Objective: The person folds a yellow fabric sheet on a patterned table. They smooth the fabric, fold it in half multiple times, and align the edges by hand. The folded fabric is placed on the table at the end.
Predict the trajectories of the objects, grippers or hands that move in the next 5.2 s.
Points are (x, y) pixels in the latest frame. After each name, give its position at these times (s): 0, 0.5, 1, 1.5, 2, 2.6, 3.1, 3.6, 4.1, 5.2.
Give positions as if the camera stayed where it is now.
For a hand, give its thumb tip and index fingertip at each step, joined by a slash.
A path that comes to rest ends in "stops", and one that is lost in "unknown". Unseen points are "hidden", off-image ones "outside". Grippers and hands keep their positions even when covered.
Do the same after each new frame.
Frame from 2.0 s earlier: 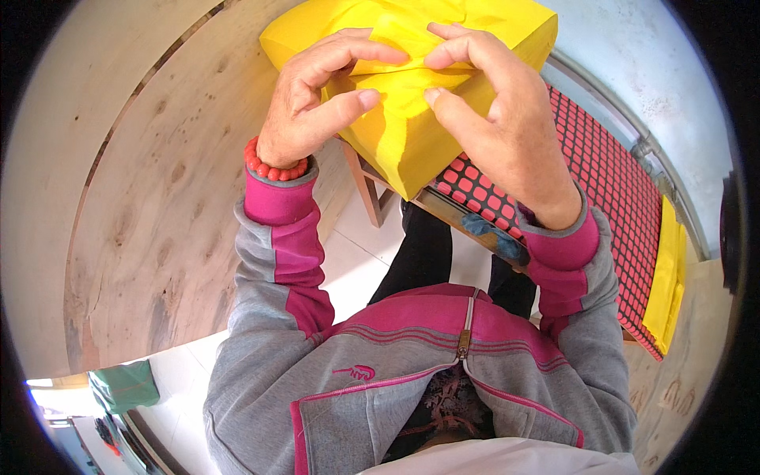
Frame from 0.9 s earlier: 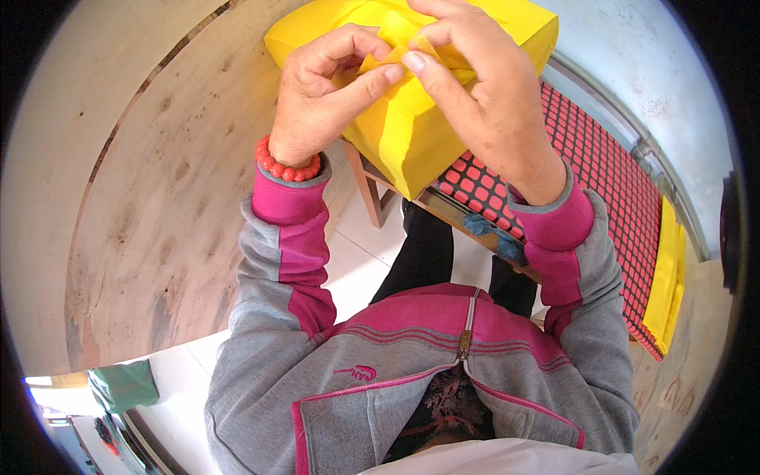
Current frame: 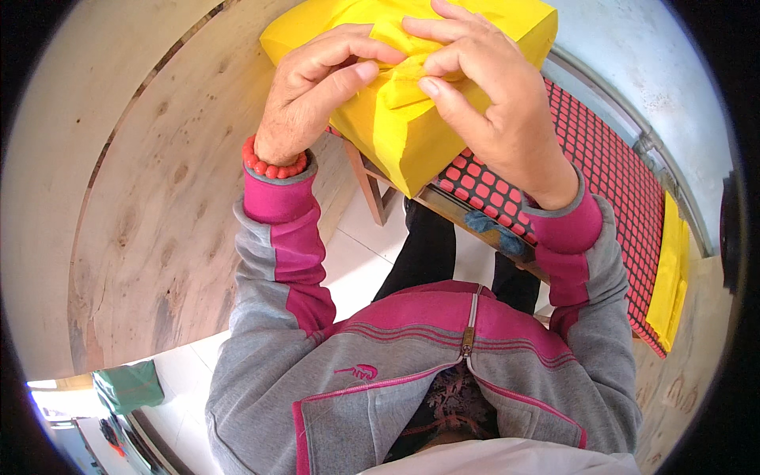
bulky bundle of yellow fabric: (410, 75) (407, 75) (408, 76) (409, 76) (409, 76) (418, 116) (412, 123) (431, 82) (422, 75) (407, 74)
left hand: (365, 69)/(390, 62) (380, 69)/(378, 60) (366, 69)/(385, 63) (365, 74)/(386, 65) (377, 78)/(383, 63) (336, 44)/(328, 32) (330, 46)/(350, 34) (373, 66)/(398, 73) (373, 70)/(405, 74) (353, 91)/(392, 65)
right hand: (429, 85)/(440, 73) (437, 91)/(455, 76) (424, 85)/(440, 73) (423, 87)/(430, 73) (428, 85)/(437, 60) (445, 295)/(448, 287) (491, 225)/(493, 210) (489, 233)/(497, 220) (466, 230)/(493, 151) (407, 158)/(415, 69)

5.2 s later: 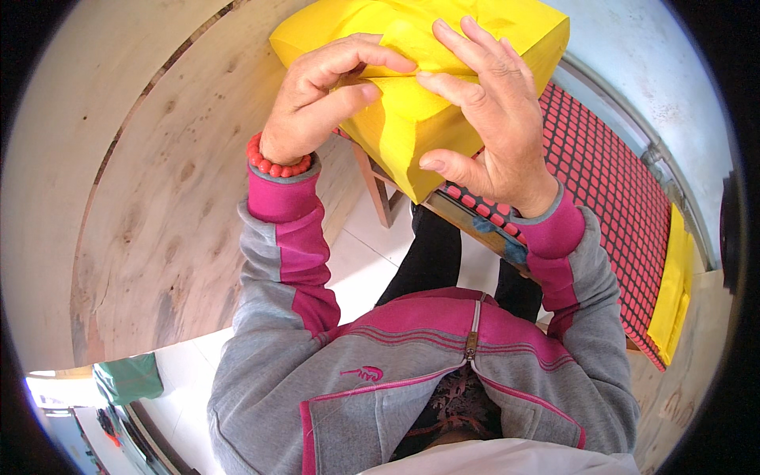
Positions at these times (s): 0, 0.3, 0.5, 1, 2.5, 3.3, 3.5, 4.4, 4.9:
bulky bundle of yellow fabric: (418, 81) (421, 79) (425, 77) (426, 80) (421, 87) (432, 138) (430, 136) (449, 89) (447, 70)
left hand: (363, 95)/(404, 71) (387, 92)/(400, 74) (394, 81)/(397, 69) (388, 70)/(394, 68) (390, 96)/(395, 72) (374, 51)/(341, 8) (363, 45)/(345, 21) (383, 87)/(418, 79) (386, 84)/(414, 83)
right hand: (416, 166)/(427, 76) (425, 157)/(436, 70) (440, 159)/(454, 78) (430, 127)/(442, 74) (437, 95)/(452, 73) (458, 290)/(458, 279) (489, 255)/(492, 247) (516, 224)/(523, 215) (499, 237)/(506, 226)

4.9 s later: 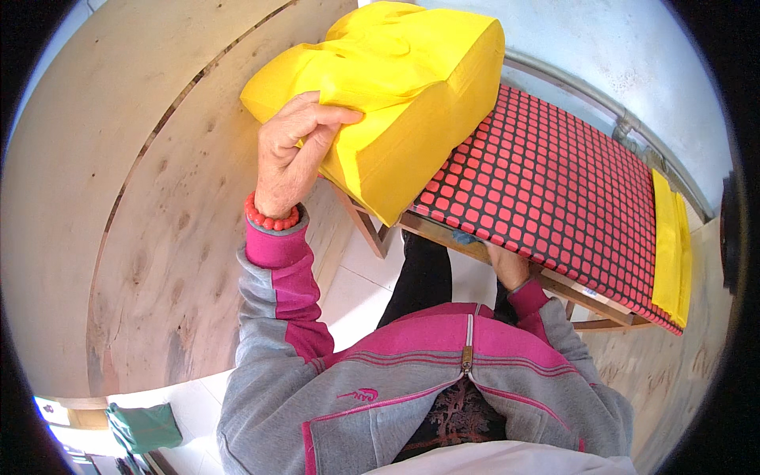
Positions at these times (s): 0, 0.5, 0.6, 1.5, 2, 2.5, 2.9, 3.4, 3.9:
bulky bundle of yellow fabric: (380, 102) (366, 114) (362, 113) (350, 116) (354, 116) stops
left hand: (332, 126)/(354, 121) (329, 118)/(353, 118) (327, 118)/(353, 117) (319, 139)/(345, 115) (334, 116)/(343, 109) (318, 129)/(331, 110) (325, 131)/(334, 110) (329, 110)/(338, 109) (325, 112)/(336, 111)
right hand: (482, 246)/(487, 234) (442, 244)/(441, 207) (416, 214)/(415, 153) (369, 188)/(364, 111) (379, 191)/(376, 118) (372, 190)/(372, 117) (371, 187)/(371, 114) (374, 189)/(375, 121) (369, 170)/(367, 117)

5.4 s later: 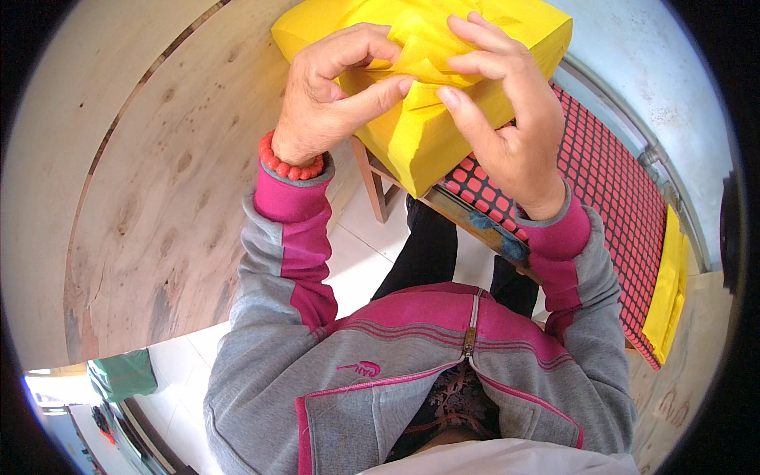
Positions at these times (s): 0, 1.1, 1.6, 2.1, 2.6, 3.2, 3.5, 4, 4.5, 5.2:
left hand: (401, 86)/(395, 65) (386, 81)/(405, 72) (398, 68)/(393, 61) (379, 76)/(407, 66) (398, 81)/(399, 68) (380, 75)/(400, 67) (395, 82)/(398, 70) (383, 67)/(391, 60) (393, 85)/(399, 72) (384, 71)/(400, 64)
right hand: (454, 90)/(456, 68) (448, 90)/(460, 83) (454, 100)/(469, 75) (449, 89)/(460, 78) (449, 92)/(464, 77) (444, 91)/(456, 78) (443, 90)/(456, 73) (444, 96)/(454, 80) stops

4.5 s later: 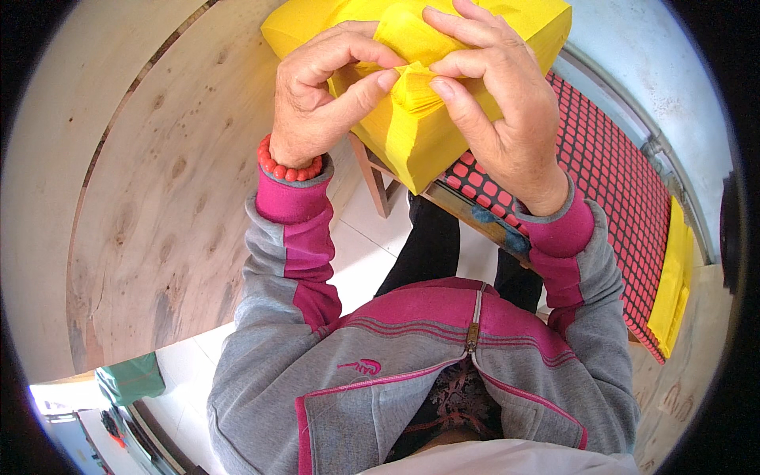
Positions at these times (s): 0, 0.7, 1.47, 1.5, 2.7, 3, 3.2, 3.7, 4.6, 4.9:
left hand: (386, 80)/(392, 66) (377, 66)/(393, 57) (381, 58)/(382, 49) (380, 56)/(380, 47) (379, 61)/(385, 52) (369, 79)/(390, 68) (375, 85)/(389, 71) (381, 64)/(378, 54) (375, 81)/(406, 68) (377, 83)/(406, 73)
right hand: (441, 84)/(450, 70) (442, 84)/(449, 71) (445, 89)/(451, 68) (445, 90)/(448, 69) (444, 84)/(449, 71) (442, 81)/(451, 68) (442, 82)/(450, 69) (444, 87)/(453, 66) (443, 85)/(450, 73) (438, 95)/(434, 71)

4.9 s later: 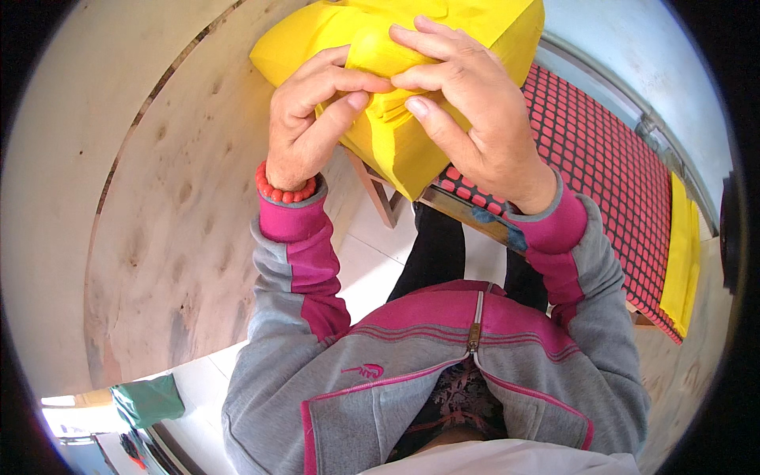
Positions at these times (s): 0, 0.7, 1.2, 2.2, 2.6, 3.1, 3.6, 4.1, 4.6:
bulky bundle of yellow fabric: (400, 78) (406, 81) (406, 81) (400, 81) (400, 82) (401, 81) (403, 80) (413, 79) (437, 75)
left hand: (358, 99)/(383, 87) (362, 97)/(385, 85) (356, 112)/(376, 88) (358, 107)/(371, 89) (358, 107)/(372, 89) (363, 106)/(370, 91) (377, 100)/(364, 89) (392, 96)/(381, 39) (389, 78)/(401, 54)

